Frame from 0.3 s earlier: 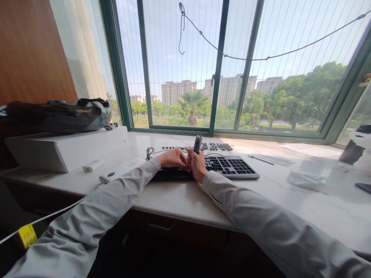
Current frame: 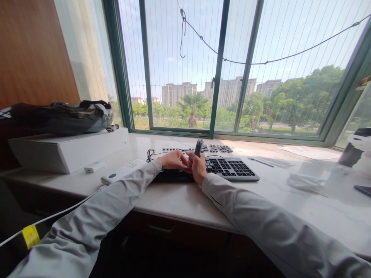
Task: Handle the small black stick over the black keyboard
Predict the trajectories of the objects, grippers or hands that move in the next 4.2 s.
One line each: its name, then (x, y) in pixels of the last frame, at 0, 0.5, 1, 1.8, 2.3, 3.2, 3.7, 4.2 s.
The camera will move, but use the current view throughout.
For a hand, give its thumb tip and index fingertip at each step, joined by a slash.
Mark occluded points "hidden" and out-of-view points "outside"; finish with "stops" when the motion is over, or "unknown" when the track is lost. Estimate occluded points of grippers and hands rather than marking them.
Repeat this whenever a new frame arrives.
small black stick (keycap puller): (198, 149) (198, 149) (187, 154) (190, 155) stops
left hand: (190, 172)/(186, 171) (189, 172)/(185, 170) (189, 161)/(187, 158) (190, 161)/(189, 158) (188, 155)/(189, 156) (187, 151)/(184, 160) (181, 155)/(187, 153) (184, 156)/(185, 152)
right hand: (187, 152)/(192, 160) (186, 151)/(190, 159) (189, 154)/(190, 157) (194, 157)/(194, 159) (194, 156)/(194, 159) (195, 158)/(194, 160) stops

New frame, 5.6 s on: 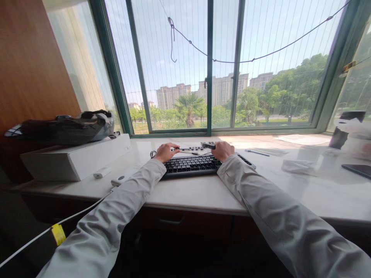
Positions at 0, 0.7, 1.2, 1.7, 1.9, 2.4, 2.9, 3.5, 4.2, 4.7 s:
left hand: (181, 150)/(180, 148) (179, 148)/(178, 147) (177, 145)/(177, 145) (185, 144)/(183, 143) (186, 145)/(184, 144) (189, 147)/(187, 146) (189, 147)/(187, 147) (187, 144)/(188, 146) (190, 139)/(189, 141) (191, 150)/(191, 151)

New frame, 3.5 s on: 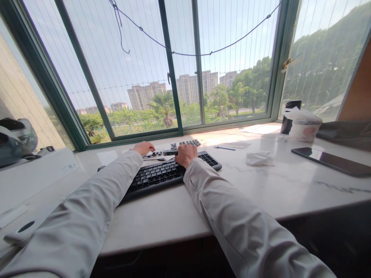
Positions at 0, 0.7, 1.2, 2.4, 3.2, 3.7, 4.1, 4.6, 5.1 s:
small black stick (keycap puller): (171, 153) (170, 152) (169, 149) (154, 151) (151, 152) (149, 151) (146, 154) stops
left hand: (153, 150)/(155, 151) (154, 144)/(155, 146) (148, 160)/(151, 160) (143, 179)/(146, 177) (140, 181)/(143, 180) (141, 182)/(145, 179) stops
right hand: (180, 155)/(180, 155) (179, 155)/(180, 154) (175, 151)/(176, 152) (140, 148)/(148, 161) (137, 152)/(143, 161) (135, 151)/(145, 164) (132, 155)/(144, 168) (130, 159)/(142, 171) (129, 157)/(141, 172)

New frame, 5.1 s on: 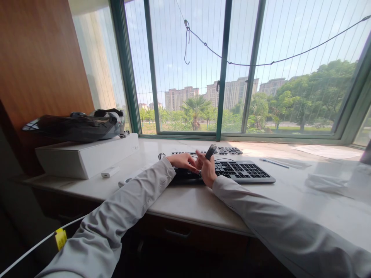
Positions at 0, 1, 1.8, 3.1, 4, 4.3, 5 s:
small black stick (keycap puller): (210, 153) (200, 160) (199, 160) (199, 160) (209, 154) (216, 147) (225, 142)
black keycap: hidden hidden hidden hidden (195, 157) (192, 155) (186, 152)
left hand: (198, 173)/(195, 173) (197, 154)/(197, 154) (200, 156)/(198, 155) (199, 159)/(198, 157) (194, 160)/(195, 156) (192, 157)/(192, 154) (188, 154)/(187, 151)
right hand: (196, 150)/(202, 164) (205, 161)/(203, 160) (204, 163)/(200, 157) (204, 160)/(199, 156) (216, 158)/(217, 156) (220, 153)/(221, 153) (227, 145)/(227, 149)

